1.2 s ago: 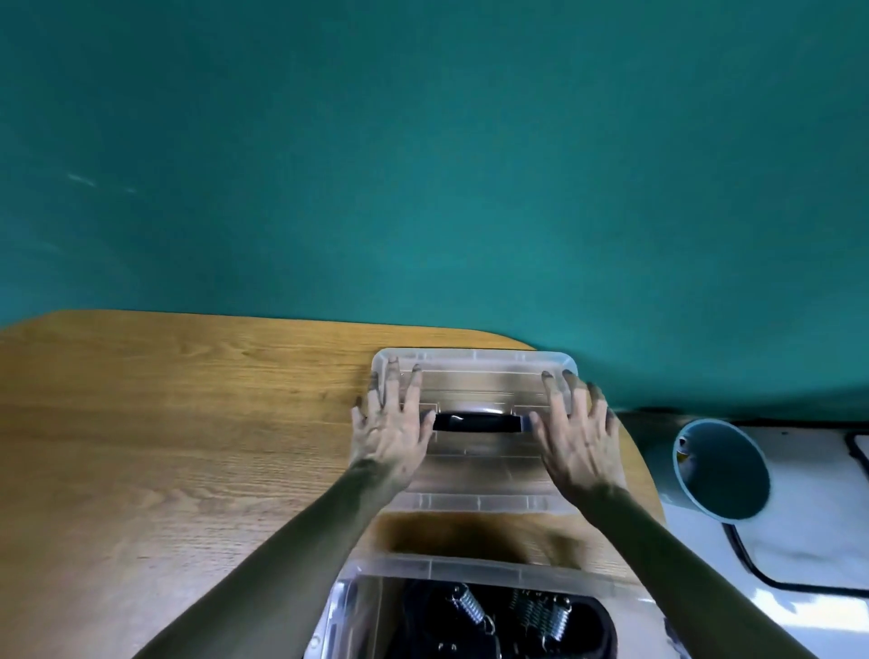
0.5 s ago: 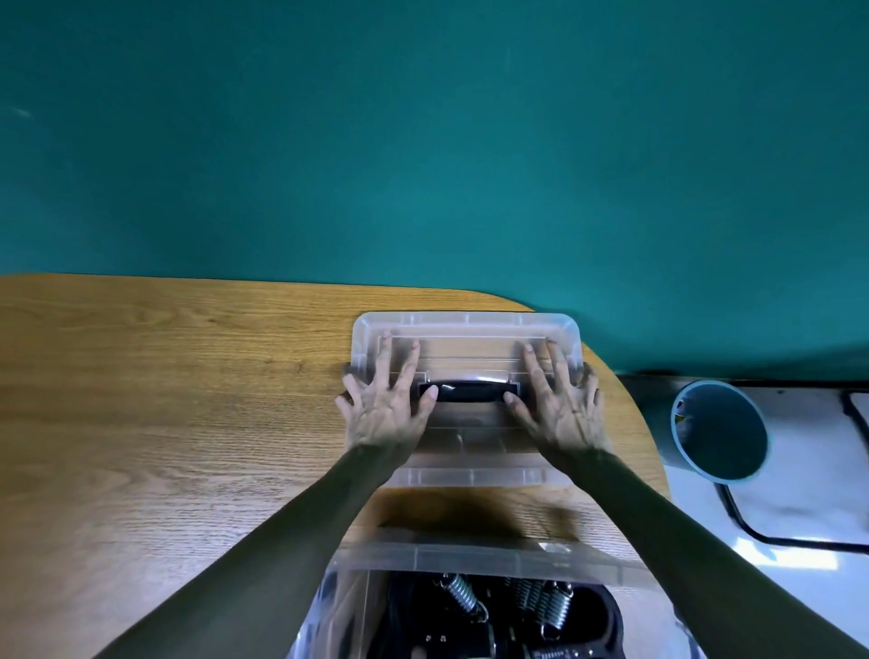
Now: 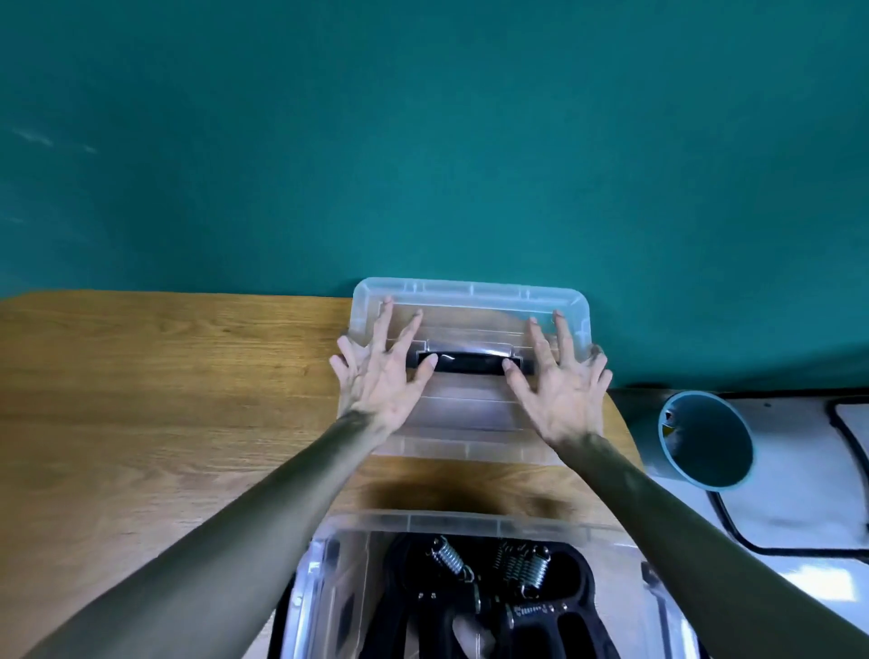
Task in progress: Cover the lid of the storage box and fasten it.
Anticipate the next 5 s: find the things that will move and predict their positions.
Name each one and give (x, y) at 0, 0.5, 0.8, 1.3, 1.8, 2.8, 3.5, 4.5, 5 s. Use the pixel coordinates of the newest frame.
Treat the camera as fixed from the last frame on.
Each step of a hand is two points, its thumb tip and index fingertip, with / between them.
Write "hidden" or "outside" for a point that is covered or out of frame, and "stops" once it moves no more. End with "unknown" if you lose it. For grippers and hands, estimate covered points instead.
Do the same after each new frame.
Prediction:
clear plastic lid with black handle: (467, 368) (494, 367) (518, 496) outside outside outside outside stops
left hand: (432, 354)/(415, 309) (450, 341)/(411, 277) (464, 468)/(415, 384) (466, 652)/(416, 542) outside/(414, 569) outside/(377, 623) outside/(293, 641) outside/(363, 629) outside/(364, 629)
right hand: (508, 362)/(535, 323) (557, 351)/(590, 295) (602, 478)/(635, 399) (591, 658)/(622, 568) outside/(628, 598) outside/(653, 639) outside outside outside

